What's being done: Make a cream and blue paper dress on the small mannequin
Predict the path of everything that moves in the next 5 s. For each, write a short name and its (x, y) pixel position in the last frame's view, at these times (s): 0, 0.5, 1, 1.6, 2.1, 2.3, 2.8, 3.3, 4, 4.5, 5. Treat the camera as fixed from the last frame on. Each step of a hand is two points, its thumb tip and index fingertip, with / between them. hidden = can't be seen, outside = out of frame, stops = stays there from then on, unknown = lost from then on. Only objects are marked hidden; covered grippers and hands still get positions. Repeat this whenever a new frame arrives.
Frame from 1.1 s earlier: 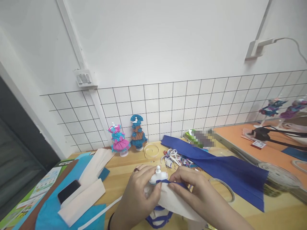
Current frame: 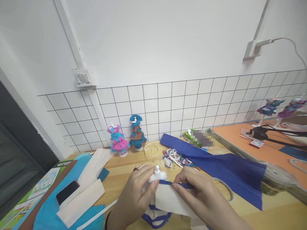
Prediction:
cream paper strip with blue trim: (174, 200) (175, 195) (174, 195) (170, 195) (170, 192) (170, 192) (170, 192) (172, 196) (171, 209) (174, 209) (172, 210)
left hand: (157, 181)/(162, 177) (159, 184)/(161, 172) (157, 183)/(159, 168) (155, 179)/(154, 170) (154, 178)/(154, 171) (154, 178)/(154, 170) (155, 176)/(153, 167) (161, 182)/(155, 171) (157, 179)/(155, 169) (155, 179)/(157, 172) (155, 178)/(157, 172)
right hand: (176, 183)/(178, 191) (174, 179)/(175, 184) (172, 179)/(173, 183) (175, 185)/(171, 189) (172, 179)/(171, 183) (172, 179)/(170, 182) (170, 180)/(172, 183) (170, 180)/(173, 184) (168, 188)/(165, 192) (167, 188)/(164, 186) (165, 189)/(164, 197)

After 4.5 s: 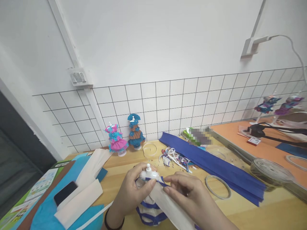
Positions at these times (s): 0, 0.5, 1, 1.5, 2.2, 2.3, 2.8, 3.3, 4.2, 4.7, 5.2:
cream paper strip with blue trim: (172, 208) (169, 209) (173, 205) (174, 203) (179, 200) (179, 200) (177, 202) (177, 203) (177, 207) stops
left hand: (153, 178)/(155, 172) (153, 178)/(155, 171) (153, 179)/(155, 173) (153, 180)/(155, 173) (154, 186)/(156, 178) (154, 186)/(156, 178) (153, 191)/(148, 155) (154, 186)/(139, 174) (161, 189)/(149, 178) (159, 200)/(150, 181) (160, 197)/(153, 180)
right hand: (165, 187)/(162, 185) (163, 189)/(162, 196) (166, 186)/(161, 181) (169, 184)/(166, 190) (163, 180)/(160, 183) (162, 180)/(159, 182) (163, 186)/(155, 185) (166, 185)/(158, 184) (166, 185)/(165, 186) stops

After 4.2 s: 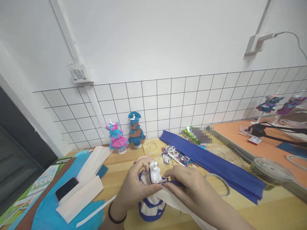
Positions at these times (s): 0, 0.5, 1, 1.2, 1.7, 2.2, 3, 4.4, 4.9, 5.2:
small mannequin in cream and blue tiered dress: (153, 194) (152, 197) (154, 194) (155, 193) (157, 192) (161, 192) (165, 187) (163, 188) (159, 190) (158, 193)
cream paper strip with blue trim: (177, 203) (177, 204) (177, 203) (181, 207) (183, 208) (183, 201) (184, 191) (180, 192) (175, 200) (175, 202)
left hand: (161, 186)/(149, 175) (160, 196)/(150, 178) (160, 193)/(153, 177) (163, 192)/(154, 176) (163, 190)/(157, 175) (171, 194)/(162, 177) (160, 175)/(166, 176) (164, 178)/(157, 158) (157, 173)/(155, 159) (157, 171)/(161, 166)
right hand: (167, 182)/(166, 183) (165, 183)/(164, 186) (166, 182)/(165, 185) (166, 182)/(167, 186) (166, 182)/(168, 185) (172, 182)/(162, 169) (173, 157)/(169, 160) (168, 161)/(165, 166) (167, 166)/(162, 154) (171, 176)/(172, 183)

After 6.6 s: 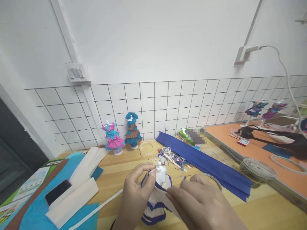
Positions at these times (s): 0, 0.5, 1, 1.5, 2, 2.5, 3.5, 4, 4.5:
small mannequin in cream and blue tiered dress: (156, 196) (157, 194) (158, 192) (158, 194) (158, 188) (163, 180) (163, 180) (162, 180) (154, 188)
cream paper strip with blue trim: (168, 200) (171, 188) (169, 187) (171, 190) (179, 192) (179, 184) (179, 182) (179, 182) (171, 194)
left hand: (155, 171)/(157, 170) (156, 170)/(157, 170) (156, 169)/(157, 169) (159, 174)/(156, 171) (151, 164)/(147, 153) (155, 171)/(161, 170) (156, 171)/(159, 171) (154, 174)/(159, 169) (154, 169)/(150, 155)
right hand: (177, 194)/(176, 206) (174, 175)/(171, 180) (171, 174)/(168, 179) (169, 174)/(168, 178) (170, 168)/(165, 167) (174, 162)/(173, 164) (174, 160)/(173, 163) (173, 162)/(171, 163) (164, 171)/(159, 171)

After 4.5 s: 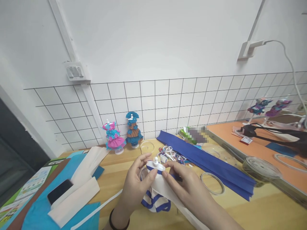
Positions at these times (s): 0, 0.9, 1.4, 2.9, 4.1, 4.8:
small mannequin in cream and blue tiered dress: (156, 188) (153, 189) (155, 190) (158, 198) (158, 204) (158, 206)
cream paper strip with blue trim: (173, 194) (168, 193) (172, 192) (174, 202) (171, 201) (173, 203)
left hand: (155, 169)/(151, 155) (151, 171)/(150, 158) (151, 172)/(149, 158) (160, 180)/(153, 165) (157, 193)/(157, 171) (156, 195)/(158, 176)
right hand: (165, 171)/(161, 171) (171, 182)/(168, 187) (170, 177)/(166, 180) (172, 184)/(167, 175) (167, 185)/(167, 188) (166, 186)/(166, 188)

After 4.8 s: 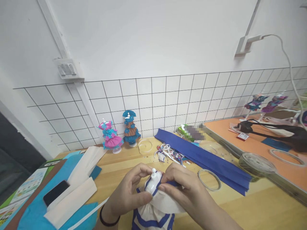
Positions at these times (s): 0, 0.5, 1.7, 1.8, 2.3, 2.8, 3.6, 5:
small mannequin in cream and blue tiered dress: (153, 206) (153, 207) (162, 188) (162, 188) (163, 188) (157, 195) (147, 186) (142, 165)
cream paper strip with blue trim: (168, 203) (171, 204) (177, 183) (178, 183) (178, 182) (178, 198) (173, 203) (140, 210)
left hand: (151, 195)/(154, 176) (152, 197)/(155, 179) (157, 173)/(162, 176) (157, 174)/(161, 178) (157, 178)/(161, 183) (153, 175)/(150, 157) (145, 170)/(148, 163) (129, 162)/(125, 156)
right hand: (162, 186)/(162, 188) (161, 184)/(164, 178) (168, 161)/(169, 163) (169, 160)/(169, 163) (168, 160)/(167, 161) (162, 172)/(156, 171) (172, 190)/(179, 197) unknown

